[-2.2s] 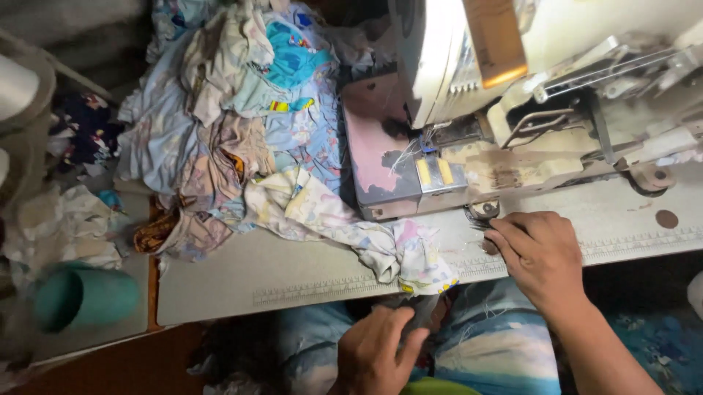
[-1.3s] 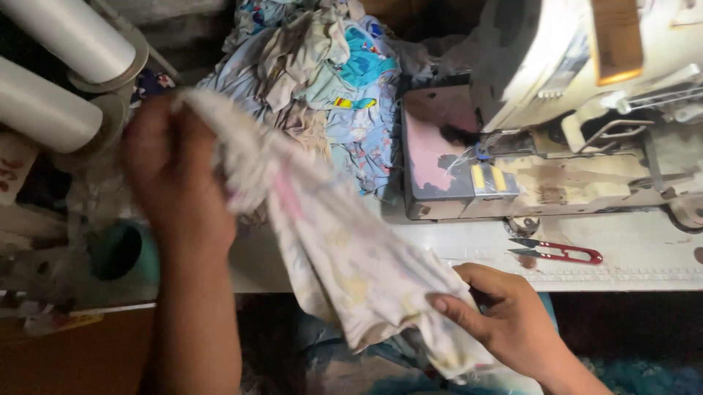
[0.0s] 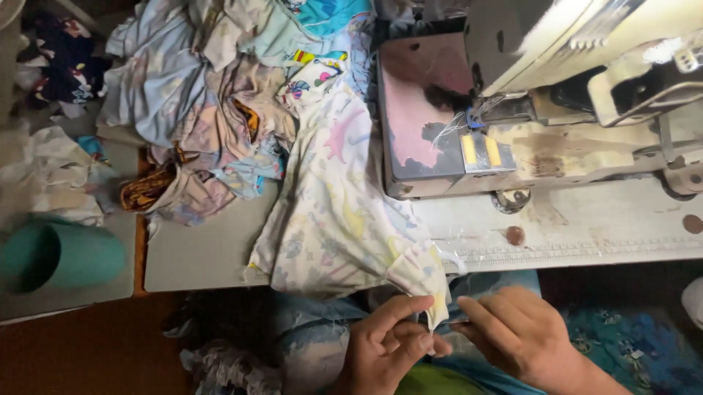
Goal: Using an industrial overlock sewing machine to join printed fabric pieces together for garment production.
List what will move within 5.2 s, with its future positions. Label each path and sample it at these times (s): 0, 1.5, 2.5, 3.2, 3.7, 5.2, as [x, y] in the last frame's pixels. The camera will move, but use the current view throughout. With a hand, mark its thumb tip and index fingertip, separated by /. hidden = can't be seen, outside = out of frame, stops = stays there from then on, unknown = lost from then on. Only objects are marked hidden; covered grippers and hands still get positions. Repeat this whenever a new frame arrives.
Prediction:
white printed garment with yellow and pink motifs: [341, 203] [261, 245] [351, 237] [352, 236] [345, 230] [427, 176]
red thread snips with black blades: [461, 324] [588, 222] stops
left hand: [426, 335]/[430, 298] [277, 268]/[273, 251] [385, 315]/[365, 321] [406, 338]/[406, 312] [383, 313]/[387, 295] [452, 107]/[442, 107]
right hand: [457, 330]/[462, 301] [496, 362]/[496, 352] [446, 313]/[452, 334] [445, 312]/[431, 304] [426, 337]/[423, 305] [474, 177]/[461, 221]

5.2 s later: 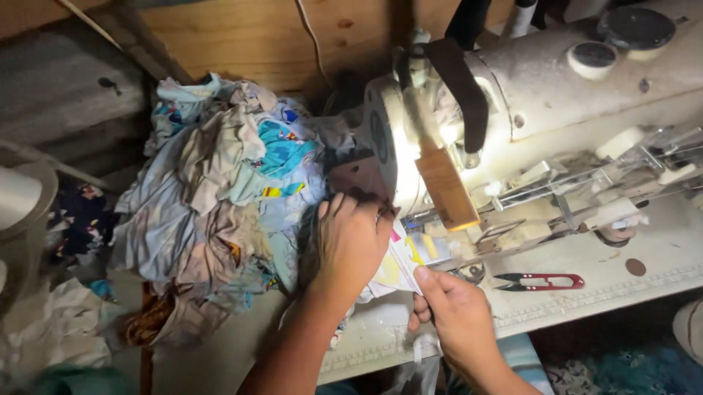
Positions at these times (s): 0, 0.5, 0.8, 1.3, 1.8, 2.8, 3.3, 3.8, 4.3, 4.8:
white printed garment with yellow and pink motifs: [387, 269] [382, 265] [383, 262] [382, 260] [348, 262] [345, 279] [404, 274] [370, 246] [361, 283] [335, 304]
left hand: [387, 216]/[381, 216] [382, 209]/[383, 189] [384, 205]/[384, 182] [383, 198]/[374, 164] [386, 211]/[389, 187] [384, 222]/[376, 224] [407, 269]/[399, 269] [419, 288]/[418, 285] [371, 233]/[366, 248] [394, 265]/[384, 271]
right hand: [418, 270]/[416, 311] [430, 272]/[421, 300] [427, 272]/[419, 290] [423, 275]/[423, 261] [432, 258]/[443, 289] [424, 242]/[413, 254] [418, 300]/[410, 299] [423, 311]/[420, 314] [420, 310]/[415, 296] [414, 280]/[405, 269]

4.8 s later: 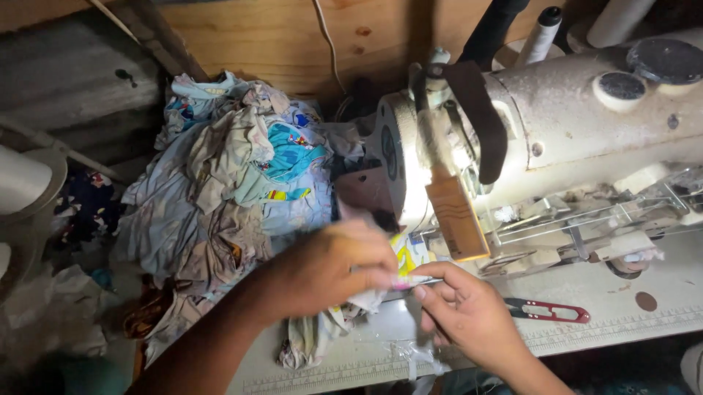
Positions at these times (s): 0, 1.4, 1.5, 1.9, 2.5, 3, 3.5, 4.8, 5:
white printed garment with yellow and pink motifs: [335, 313] [356, 312] [357, 312] [396, 259] [400, 260] [363, 309] [391, 284] [359, 309] [359, 314]
red thread snips with black blades: [546, 312] [546, 312] [546, 312] [546, 312] [546, 312] [546, 312] [546, 312] [389, 268] [403, 317]
left hand: [398, 279]/[388, 284] [398, 275]/[401, 266] [398, 272]/[393, 260] [420, 307]/[412, 313] [414, 284]/[400, 294] [372, 237]/[388, 237] [397, 225]/[392, 233] [346, 282]/[339, 298] [348, 298]/[348, 313]
right hand: [417, 294]/[409, 282] [419, 310]/[416, 296] [421, 306]/[417, 291] [433, 301]/[423, 283] [436, 293]/[426, 281] [454, 296]/[455, 265] unknown

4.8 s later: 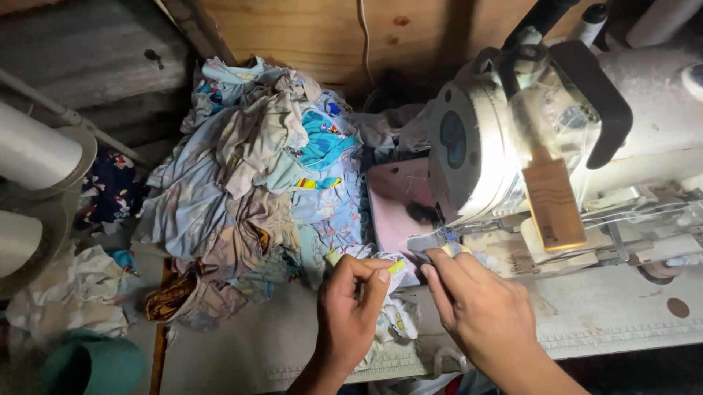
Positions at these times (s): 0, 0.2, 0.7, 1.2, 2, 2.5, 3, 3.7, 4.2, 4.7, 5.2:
white printed garment with yellow and pink motifs: [387, 302] [388, 306] [365, 288] [367, 299] [384, 299] [381, 312] [383, 311] [383, 311] [377, 353] outside [340, 327]
red thread snips with black blades: [428, 260] [443, 310] [458, 339] [447, 324] [485, 323] [471, 321] [561, 301] [583, 307] stops
left hand: [382, 273]/[372, 289] [386, 288]/[382, 304] [417, 314]/[414, 318] [406, 316]/[407, 325] [407, 305]/[416, 304] [413, 331]/[421, 325] outside [333, 320]/[336, 323] outside outside [452, 373]/[425, 363]
right hand: [428, 272]/[427, 256] [410, 319]/[417, 269] [416, 327]/[430, 309] [435, 330]/[442, 306] [457, 321]/[463, 286] [464, 325]/[467, 304] [555, 307]/[563, 282] [499, 352]/[494, 335] outside outside [466, 351]/[469, 349]

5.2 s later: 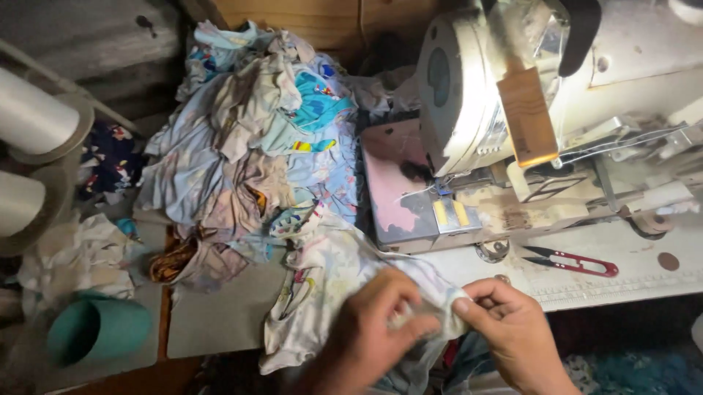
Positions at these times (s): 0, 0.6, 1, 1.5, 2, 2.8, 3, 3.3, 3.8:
white printed garment with yellow and pink motifs: [335, 287] [344, 292] [375, 310] [356, 305] [362, 311] [391, 297] [400, 279] [402, 277] [403, 286]
left hand: [438, 318]/[412, 309] [373, 285]/[384, 303] [388, 299]/[368, 294] [402, 320]/[389, 305] [372, 341]/[386, 335] [386, 209]/[370, 224] [422, 175]/[405, 179] [417, 168]/[421, 136] [420, 164]/[421, 130]
right hand: [455, 305]/[458, 304] [443, 286]/[433, 261] [446, 318]/[438, 302] [440, 340]/[432, 311] [434, 363]/[430, 326] [432, 284]/[448, 312] [448, 247]/[439, 274] [453, 261]/[443, 283] [455, 283]/[445, 295]

